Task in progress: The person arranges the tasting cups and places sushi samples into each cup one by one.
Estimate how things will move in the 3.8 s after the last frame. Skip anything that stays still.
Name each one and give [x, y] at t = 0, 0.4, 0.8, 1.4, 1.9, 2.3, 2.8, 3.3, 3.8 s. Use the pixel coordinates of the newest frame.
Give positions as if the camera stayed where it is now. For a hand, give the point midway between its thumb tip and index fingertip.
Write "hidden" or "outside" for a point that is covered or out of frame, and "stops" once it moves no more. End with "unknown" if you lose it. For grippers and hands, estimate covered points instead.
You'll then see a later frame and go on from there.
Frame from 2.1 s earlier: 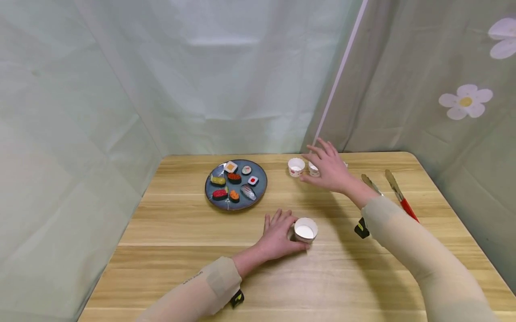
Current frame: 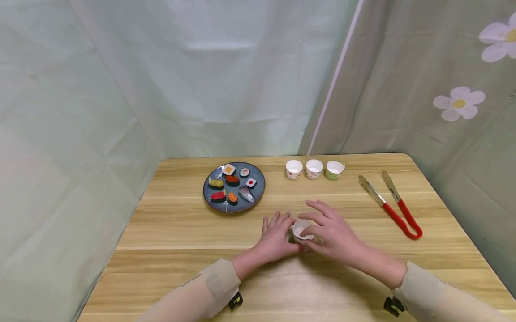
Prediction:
orange patterned paper cup: [303, 231] [303, 231] [303, 229] [304, 228] [305, 224] [306, 209] [297, 181] [281, 164] [277, 165]
right hand: [295, 241] [296, 242] [297, 239] [303, 238] [305, 231] [305, 214] [295, 184] [277, 166] [273, 166]

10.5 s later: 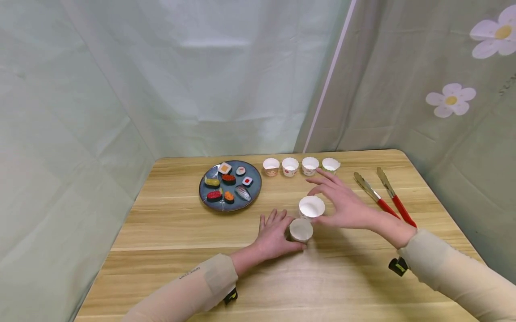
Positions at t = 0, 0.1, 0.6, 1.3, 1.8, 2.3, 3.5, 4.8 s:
white patterned paper cup: [311, 208] [315, 205] [333, 190] [340, 182] stops
right hand: [303, 209] [307, 206] [325, 191] [331, 182] [331, 183] [330, 183] [330, 178] [299, 202]

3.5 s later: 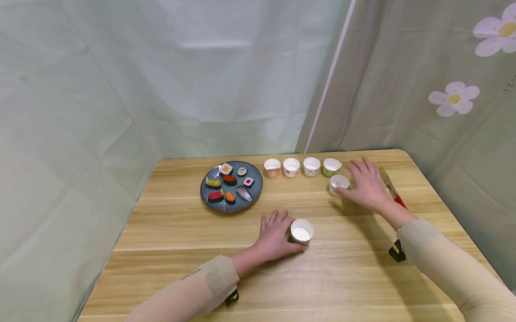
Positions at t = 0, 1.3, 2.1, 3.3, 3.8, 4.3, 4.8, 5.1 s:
right hand: [332, 178] [300, 203] [292, 229] stops

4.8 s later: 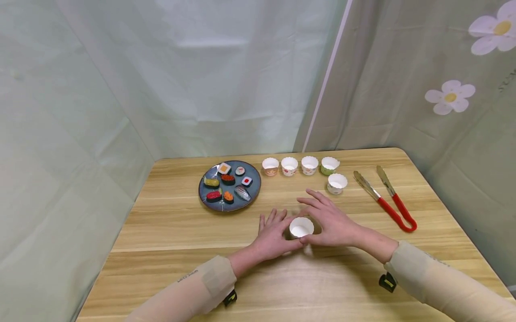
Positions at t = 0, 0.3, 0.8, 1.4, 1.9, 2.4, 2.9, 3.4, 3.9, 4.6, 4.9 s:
white patterned paper cup: [301, 228] [301, 228] [301, 230] [302, 227] [303, 226] [308, 215] [316, 202] [321, 186] [321, 177] [314, 180] [314, 181]

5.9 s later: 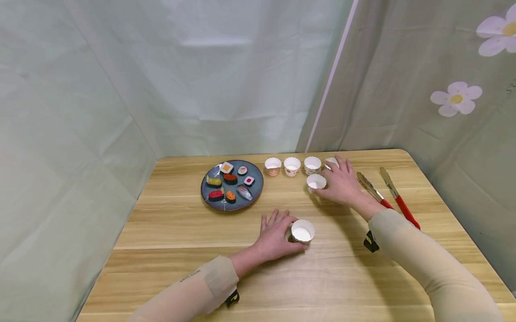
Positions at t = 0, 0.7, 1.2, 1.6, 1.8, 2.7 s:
right hand: [309, 183] [311, 181] [311, 182] [303, 202] [299, 214] [295, 229]

